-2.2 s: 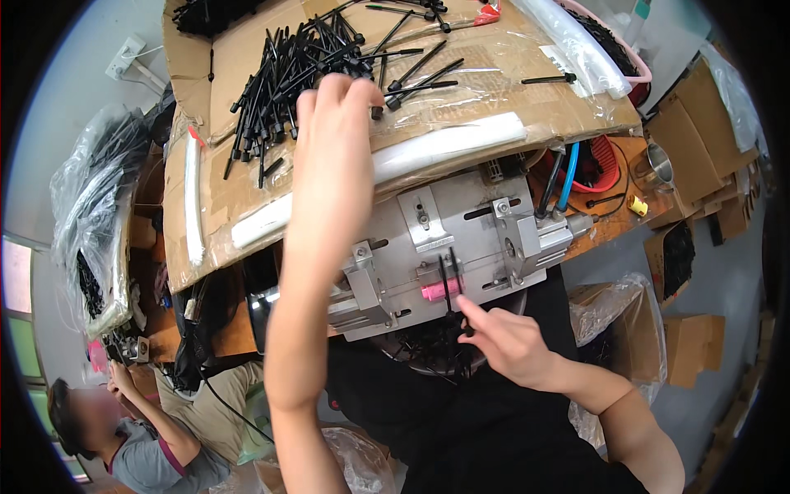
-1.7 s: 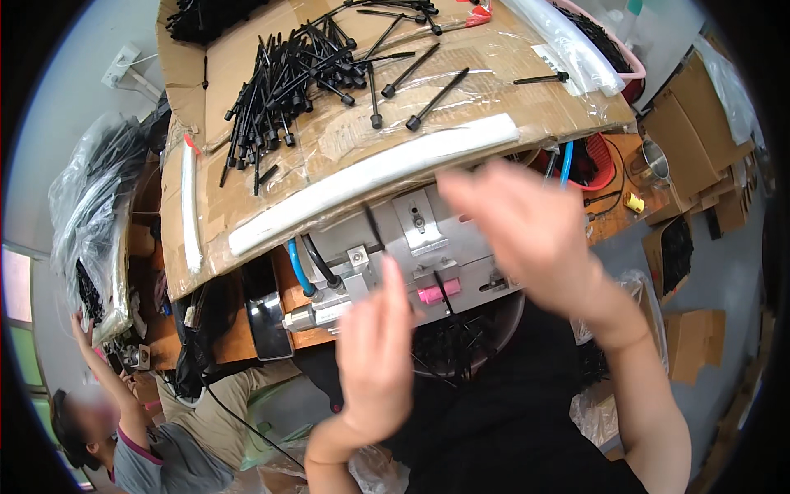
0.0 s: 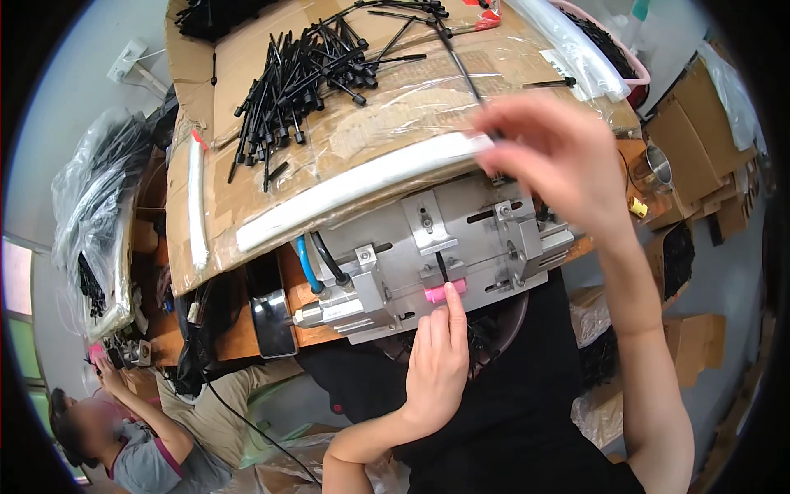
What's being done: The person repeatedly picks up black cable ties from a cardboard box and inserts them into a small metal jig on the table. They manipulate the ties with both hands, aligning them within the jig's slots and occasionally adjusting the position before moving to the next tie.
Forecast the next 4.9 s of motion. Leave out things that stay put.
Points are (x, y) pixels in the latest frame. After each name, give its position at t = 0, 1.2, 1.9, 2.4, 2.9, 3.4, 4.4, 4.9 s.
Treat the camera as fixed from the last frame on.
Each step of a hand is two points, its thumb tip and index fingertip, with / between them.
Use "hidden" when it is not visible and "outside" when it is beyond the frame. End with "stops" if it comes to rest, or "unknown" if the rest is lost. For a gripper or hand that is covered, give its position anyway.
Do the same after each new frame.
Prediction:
black cable tie: hidden hidden hidden hidden (412, 37) (474, 9) (544, 165) (439, 274)
black cable tie: hidden hidden hidden hidden hidden hidden (414, 114) (419, 165)
left hand: (454, 331)/(451, 284) (458, 332)/(451, 286) (458, 347)/(452, 285) (364, 89)/(361, 74) (318, 113)/(321, 91) (378, 87)/(374, 79) (449, 331)/(448, 285) (348, 139)/(369, 104)
right hand: (484, 151)/(473, 125) (491, 330)/(503, 272) (514, 194)/(523, 127) (416, 14)/(405, 9) (401, 44)/(400, 35) (503, 13)/(485, 14) (540, 259)/(548, 217) (451, 334)/(443, 293)

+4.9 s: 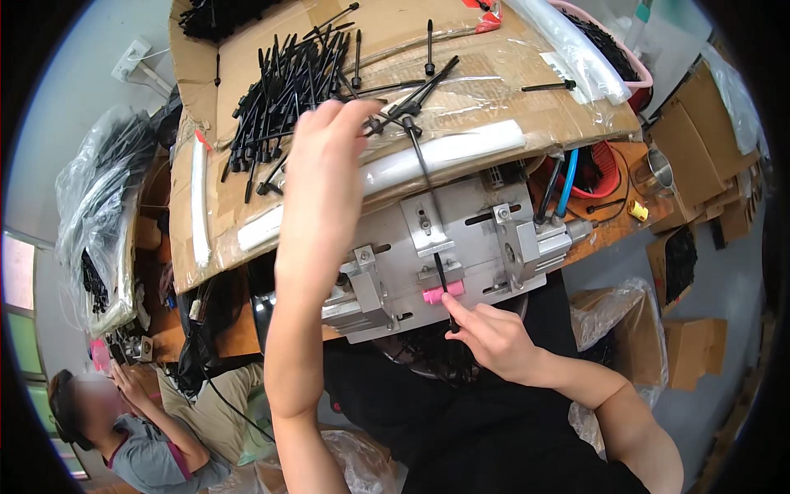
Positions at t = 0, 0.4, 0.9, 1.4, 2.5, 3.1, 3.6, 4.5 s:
black cable tie: (422, 167) (457, 235) (475, 255) (467, 255) (473, 276) (446, 293) hidden hidden
black cable tie: hidden (372, 167) (365, 171) (314, 207) (450, 287) hidden hidden hidden
black cable tie: hidden (386, 116) (386, 116) (386, 116) (386, 116) (374, 239) (439, 271) hidden
black cable tie: hidden (437, 83) (437, 83) (437, 83) (437, 83) (437, 83) (466, 87) hidden
black cable tie: hidden (420, 92) (420, 92) (420, 92) (420, 92) (420, 92) (420, 92) (431, 113)
black cable tie: hidden (364, 101) (364, 101) (364, 101) (364, 101) (364, 101) (364, 101) (439, 272)
left hand: (353, 139)/(374, 105) (392, 179)/(353, 163) (377, 178)/(356, 167) (360, 267)/(349, 239) (437, 243)/(436, 178) (399, 311)/(406, 288) (442, 338)/(447, 290) (455, 341)/(446, 292)
right hand: (451, 334)/(444, 293) (474, 214)/(452, 184) (492, 308)/(503, 290) (485, 283)/(495, 284) (487, 331)/(478, 292) (472, 223)/(454, 188) (487, 156)/(477, 130) (442, 113)/(447, 103)

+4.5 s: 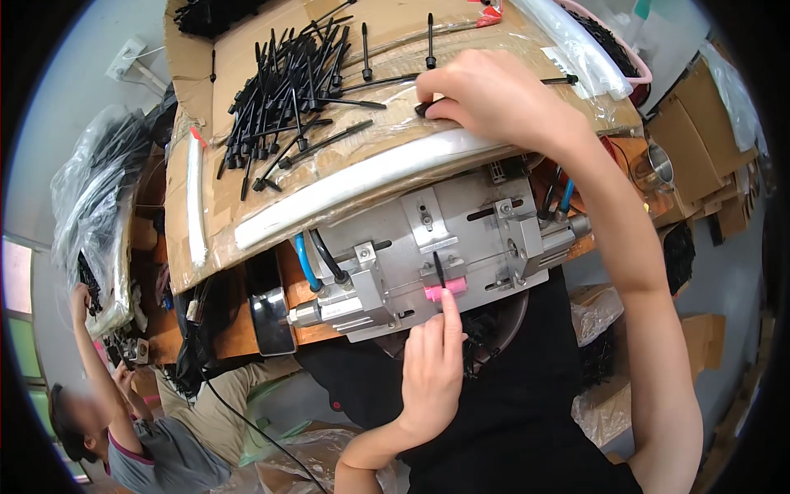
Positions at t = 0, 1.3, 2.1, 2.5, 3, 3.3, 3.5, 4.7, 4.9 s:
black cable tie: (326, 143) (445, 273) hidden hidden hidden hidden hidden hidden hidden
black cable tie: (431, 41) (422, 55) (444, 277) (449, 285) (449, 285) (449, 285) (449, 285) hidden hidden
black cable tie: hidden hidden (298, 157) (353, 106) (364, 115) (360, 100) (314, 138) (455, 281) hidden
black cable tie: hidden hidden hidden outside outside (410, 62) (411, 90) (471, 276) (443, 275)
left hand: (455, 339)/(447, 290) (445, 346)/(450, 296) (295, 159)/(296, 145) (318, 154)/(327, 138) (332, 165)/(339, 151) (326, 159)/(334, 144) (306, 170)/(306, 142) (345, 176)/(344, 142) (320, 132)/(313, 112)
right hand: (440, 110)/(445, 99) (427, 54)/(435, 47) (454, 331)/(448, 293) outside outside (420, 71)/(432, 59) (451, 112)/(455, 107) (482, 330)/(477, 294) (459, 328)/(449, 297)

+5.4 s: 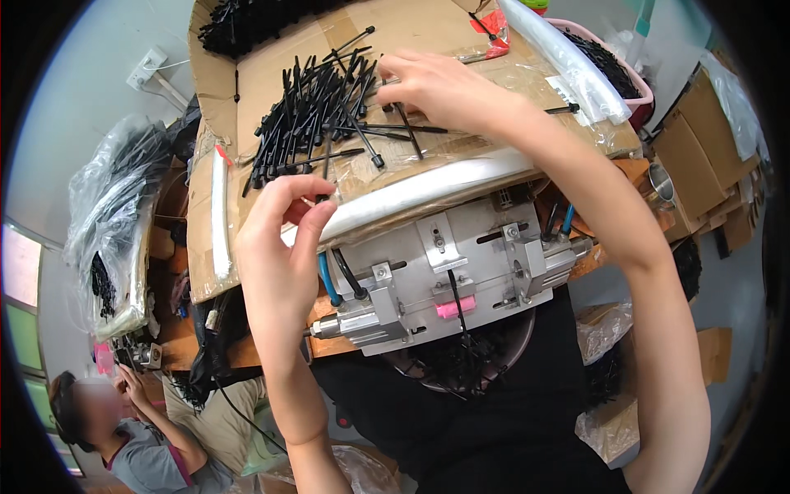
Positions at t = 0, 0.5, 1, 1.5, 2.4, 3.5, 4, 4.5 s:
black cable tie: (327, 167) (450, 295) hidden hidden hidden hidden hidden hidden
black cable tie: hidden (392, 121) (453, 121) (465, 74) hidden hidden hidden hidden
black cable tie: hidden (337, 152) (337, 152) (356, 168) (446, 289) hidden hidden hidden
black cable tie: hidden hidden hidden hidden (397, 137) (353, 158) (463, 144) (463, 144)
black cable tie: hidden hidden hidden hidden hidden hidden (408, 271) (452, 285)
black cable tie: hidden hidden hidden hidden hidden hidden (422, 65) (527, 75)
left hand: (324, 214)/(322, 190) (468, 355)/(460, 313) (462, 342)/(458, 300) (374, 210)/(371, 188) (456, 350)/(455, 305) (307, 178)/(316, 160) (431, 341)/(420, 293) (470, 344)/(462, 300)
right hand: (404, 99)/(397, 96) (418, 111)/(406, 103) (493, 114)/(487, 103) (496, 113)/(487, 99) (520, 312)/(527, 283) (366, 132)/(368, 116) (432, 77)/(424, 68) (545, 134)/(530, 111)

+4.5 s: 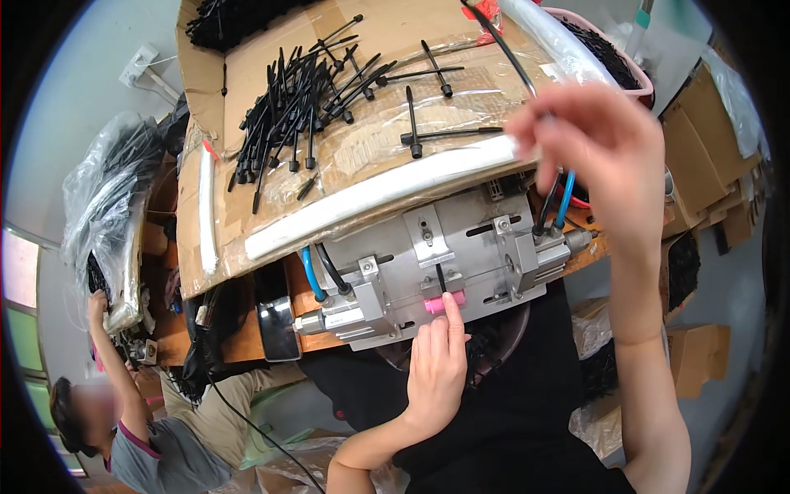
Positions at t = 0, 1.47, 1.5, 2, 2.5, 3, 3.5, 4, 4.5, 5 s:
black cable tie: (452, 133) (452, 133) (452, 133) (464, 133) (399, 254) hidden hidden hidden hidden hidden
black cable tie: (412, 121) (440, 284) (440, 281) hidden hidden hidden hidden hidden hidden hidden
black cable tie: (436, 68) (465, 25) (482, 28) (456, 293) (442, 304) hidden hidden hidden hidden hidden
black cable tie: hidden (389, 83) (389, 83) (389, 83) (389, 83) (460, 81) (437, 288) hidden hidden hidden
black cable tie: hidden (308, 144) (308, 144) (308, 144) (308, 144) (308, 144) (316, 141) (441, 281) hidden hidden
black cable tie: hidden hidden hidden hidden hidden hidden hidden (310, 167) (330, 169) (330, 181)
black cable tie: (474, 14) (474, 14) (474, 14) (474, 14) (474, 14) (474, 14) (474, 14) (474, 14) (474, 14) (462, 46)
left hand: (461, 339)/(451, 295) (457, 349)/(447, 303) (459, 347)/(450, 302) (423, 154)/(434, 140) (419, 333)/(410, 277) (441, 338)/(445, 289) (324, 181)/(323, 145) (456, 350)/(449, 299) (294, 193)/(304, 159) (321, 210)/(320, 194)
right hand: (532, 122)/(516, 98) (487, 67)/(475, 49) (518, 66)/(504, 56) (467, 346)/(459, 311) (462, 236)/(438, 206) (474, 138)/(477, 128) (452, 341)/(444, 304) (498, 322)/(506, 263) (492, 13)/(501, 8) (478, 29)/(474, 22)

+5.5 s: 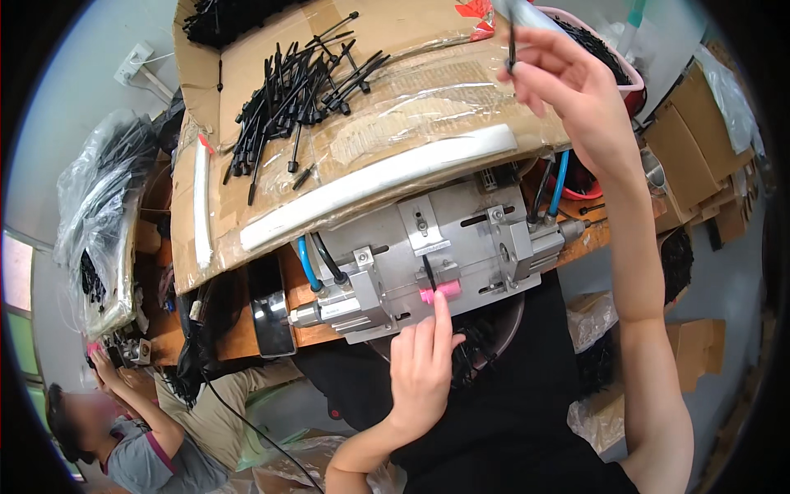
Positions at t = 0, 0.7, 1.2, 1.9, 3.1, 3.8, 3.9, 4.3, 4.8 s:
black cable tie: (511, 43) (452, 281) hidden hidden hidden hidden hidden hidden hidden
black cable tie: (539, 92) (539, 92) (539, 92) (526, 85) hidden (523, 87) (523, 87) (523, 87) hidden
black cable tie: hidden hidden hidden hidden (299, 205) (440, 267) (431, 271) hidden hidden
black cable tie: hidden hidden hidden hidden (419, 99) (529, 57) (502, 129) (440, 275) hidden
black cable tie: hidden hidden hidden hidden hidden (304, 147) (304, 147) (367, 210) (427, 270)
left hand: (456, 338)/(441, 294) (304, 170)/(308, 149) (293, 170)/(297, 153) (359, 136)/(362, 117) (326, 261)/(317, 241) (456, 330)/(451, 285) (450, 334)/(444, 286) (321, 176)/(315, 166) (443, 342)/(438, 296)
right hand: (522, 67)/(502, 46) (467, 332)/(459, 299) (399, 276)/(369, 239) (537, 93)/(539, 83) (460, 117)/(443, 104) (558, 145)/(533, 104) (511, 259)/(505, 218) (453, 332)/(444, 294) (489, 65)/(487, 43)

